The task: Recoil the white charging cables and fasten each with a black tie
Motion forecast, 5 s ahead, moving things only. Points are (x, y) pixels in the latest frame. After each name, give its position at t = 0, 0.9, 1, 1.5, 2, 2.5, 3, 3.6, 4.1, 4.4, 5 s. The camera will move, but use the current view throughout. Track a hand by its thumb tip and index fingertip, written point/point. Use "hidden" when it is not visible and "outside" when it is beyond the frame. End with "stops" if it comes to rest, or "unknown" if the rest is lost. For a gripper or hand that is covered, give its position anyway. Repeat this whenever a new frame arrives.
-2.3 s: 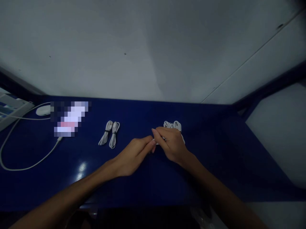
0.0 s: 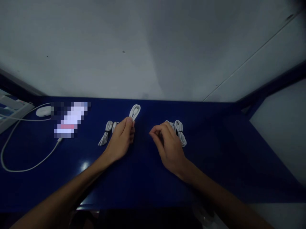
coiled white charging cable: (131, 120) (151, 133) (151, 133) (151, 132) (151, 134) (151, 132) (150, 131) (150, 129) (148, 128) stops
left hand: (135, 117)/(134, 129) (151, 132)/(147, 147) (151, 132)/(147, 147) (151, 132)/(144, 150) (150, 131)/(141, 148) (150, 131)/(150, 146) (149, 130)/(150, 148) (152, 134)/(154, 128) (149, 131)/(153, 131) (147, 129)/(149, 135) (147, 131)/(147, 137)
right hand: (152, 133)/(150, 136) (154, 136)/(154, 138) (154, 136)/(155, 139) (150, 134)/(147, 122) (148, 138)/(144, 134) (148, 135)/(149, 136) (149, 136)/(147, 139) (151, 132)/(151, 135) (151, 133)/(149, 137) (152, 134)/(147, 138) (147, 137)/(147, 139)

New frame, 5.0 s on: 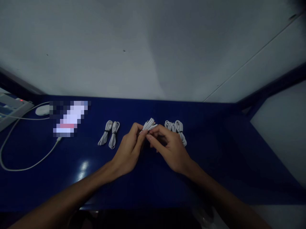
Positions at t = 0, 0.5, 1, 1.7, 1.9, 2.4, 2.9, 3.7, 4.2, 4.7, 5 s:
coiled white charging cable: (147, 129) (148, 131) (148, 130) (151, 134) (152, 138) (150, 132) (152, 134) (148, 135) (153, 136) (149, 134) (151, 134)
left hand: (147, 131)/(147, 136) (148, 133)/(148, 139) (148, 132)/(149, 139) (146, 133)/(155, 122) (149, 139)/(162, 131) (151, 135)/(154, 132) (149, 134)/(156, 120) (149, 128)/(146, 117) (150, 137)/(157, 128) (151, 132)/(149, 116) (149, 132)/(156, 125)
right hand: (147, 137)/(148, 139) (147, 134)/(146, 146) (148, 134)/(148, 148) (154, 132)/(158, 146) (155, 133)/(160, 146) (153, 134)/(160, 147) (154, 134)/(161, 146) (151, 133)/(155, 145) (154, 129)/(160, 142) (152, 132)/(157, 144) (154, 130)/(159, 143)

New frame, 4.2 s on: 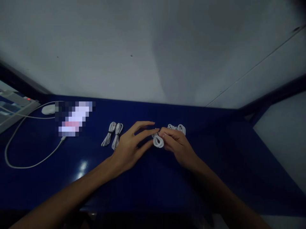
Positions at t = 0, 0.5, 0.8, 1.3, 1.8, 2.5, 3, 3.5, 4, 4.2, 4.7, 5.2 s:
coiled white charging cable: (158, 139) (154, 137) (156, 137) (155, 135) (154, 137) (153, 130) (153, 131) (155, 133) stops
left hand: (154, 140)/(162, 131) (156, 135)/(154, 119) (154, 135)/(161, 128) (157, 140)/(157, 138) (159, 138)/(156, 136) (155, 135)/(155, 129) (155, 133)/(154, 130) (153, 132)/(160, 132) (155, 133)/(160, 149) (154, 132)/(157, 151) (154, 134)/(157, 156) (155, 133)/(155, 149)
right hand: (159, 132)/(164, 146) (156, 136)/(161, 148) (159, 134)/(163, 146) (158, 135)/(162, 147) (157, 137)/(162, 147) (158, 130)/(157, 142) (157, 134)/(157, 141) (157, 133)/(158, 139) (154, 136)/(160, 140) (154, 135)/(163, 132) (157, 135)/(156, 139) (159, 130)/(153, 132)

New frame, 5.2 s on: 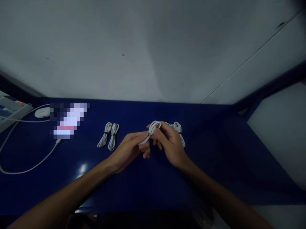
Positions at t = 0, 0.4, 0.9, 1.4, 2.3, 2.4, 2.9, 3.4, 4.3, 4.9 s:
coiled white charging cable: (150, 133) (152, 131) (154, 133) (154, 134) (156, 134) (156, 135) (157, 136) (159, 138) (159, 140) (163, 136)
black cable tie: (149, 134) (151, 134) (153, 134) (154, 136) (156, 136) (156, 136) (157, 136) (158, 138) (160, 140) (163, 136)
left hand: (149, 132)/(150, 148) (153, 134)/(155, 142) (155, 138)/(156, 135) (155, 141)/(156, 136) (156, 139)/(160, 143) (158, 142)/(161, 145) (157, 144)/(155, 142) (157, 143)/(158, 141) (160, 153)/(161, 145) (159, 143)/(158, 137)
right hand: (153, 128)/(148, 131) (157, 124)/(152, 129) (160, 124)/(154, 128) (161, 128)/(154, 129) (159, 124)/(153, 127) (157, 124)/(152, 129) (162, 125)/(156, 130) (159, 125)/(161, 139) (159, 125)/(159, 138) (166, 122)/(164, 136)

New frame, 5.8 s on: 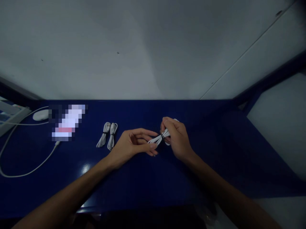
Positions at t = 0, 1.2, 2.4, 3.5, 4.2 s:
coiled white charging cable: (161, 137) (155, 141) (152, 141) (157, 143) (160, 146)
black cable tie: (162, 136) (155, 140) (153, 141) hidden hidden
left hand: (159, 147)/(159, 137) (154, 146)/(157, 140) (155, 144)/(155, 139) (153, 148)/(159, 141) (150, 151)/(162, 143)
right hand: (162, 118)/(163, 133) (155, 126)/(163, 145) (155, 128)/(158, 148) (154, 129)/(159, 149) (150, 132)/(160, 153)

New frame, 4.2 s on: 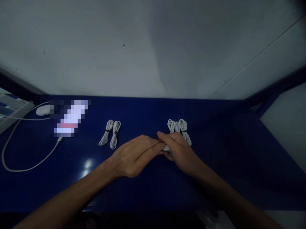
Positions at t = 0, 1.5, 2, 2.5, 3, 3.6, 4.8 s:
coiled white charging cable: (166, 148) (163, 145) (163, 145) (159, 146) (161, 147) (158, 142) (159, 144)
left hand: (155, 153)/(169, 146) (158, 148)/(165, 142) (159, 148)/(165, 142) (160, 149)/(160, 145) (163, 152)/(162, 147) (159, 147)/(164, 140) (159, 143)/(160, 146)
right hand: (155, 132)/(166, 155) (160, 129)/(163, 151) (159, 129)/(165, 151) (162, 133)/(161, 154) (162, 130)/(164, 155) (162, 131)/(163, 146) (165, 130)/(171, 150)

